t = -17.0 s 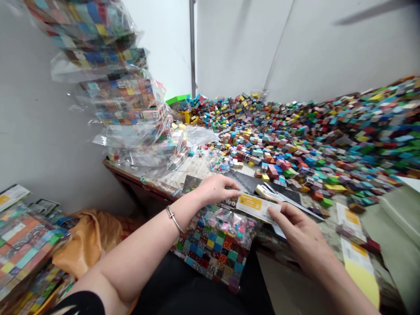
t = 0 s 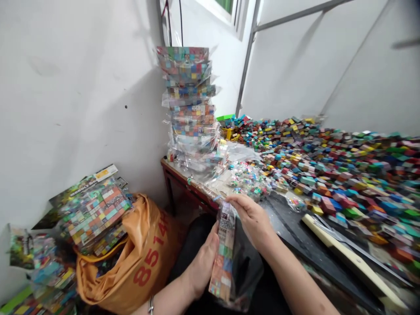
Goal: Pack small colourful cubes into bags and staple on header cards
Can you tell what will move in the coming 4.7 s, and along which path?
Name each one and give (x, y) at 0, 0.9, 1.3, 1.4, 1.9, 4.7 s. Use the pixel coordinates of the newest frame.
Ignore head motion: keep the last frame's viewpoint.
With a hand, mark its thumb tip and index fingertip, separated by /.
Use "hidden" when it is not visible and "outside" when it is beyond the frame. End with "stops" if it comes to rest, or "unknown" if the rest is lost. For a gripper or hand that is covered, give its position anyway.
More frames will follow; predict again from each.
clear bag of colourful cubes: (226, 254) (239, 263) (222, 263) (225, 262) (216, 256) (212, 245)
right hand: (232, 198)/(225, 200) (240, 213)/(234, 214) (217, 231)/(209, 233) (221, 235)/(213, 234) (214, 241)/(207, 235) (266, 195)/(268, 197)

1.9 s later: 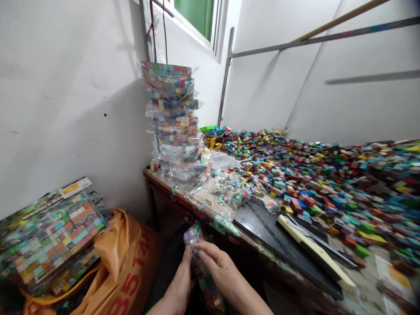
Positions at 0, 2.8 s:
clear bag of colourful cubes: (203, 271) (198, 259)
left hand: (189, 249)/(200, 245) (185, 260)/(192, 255)
right hand: (200, 254)/(193, 248) (247, 202)/(248, 203)

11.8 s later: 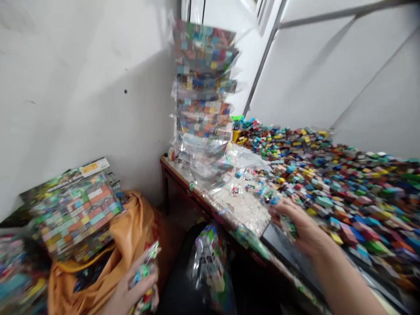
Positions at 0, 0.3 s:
bunch of small colourful accessory packets: (283, 219) (270, 292)
right hand: (274, 206)/(279, 212) (267, 296)/(269, 291)

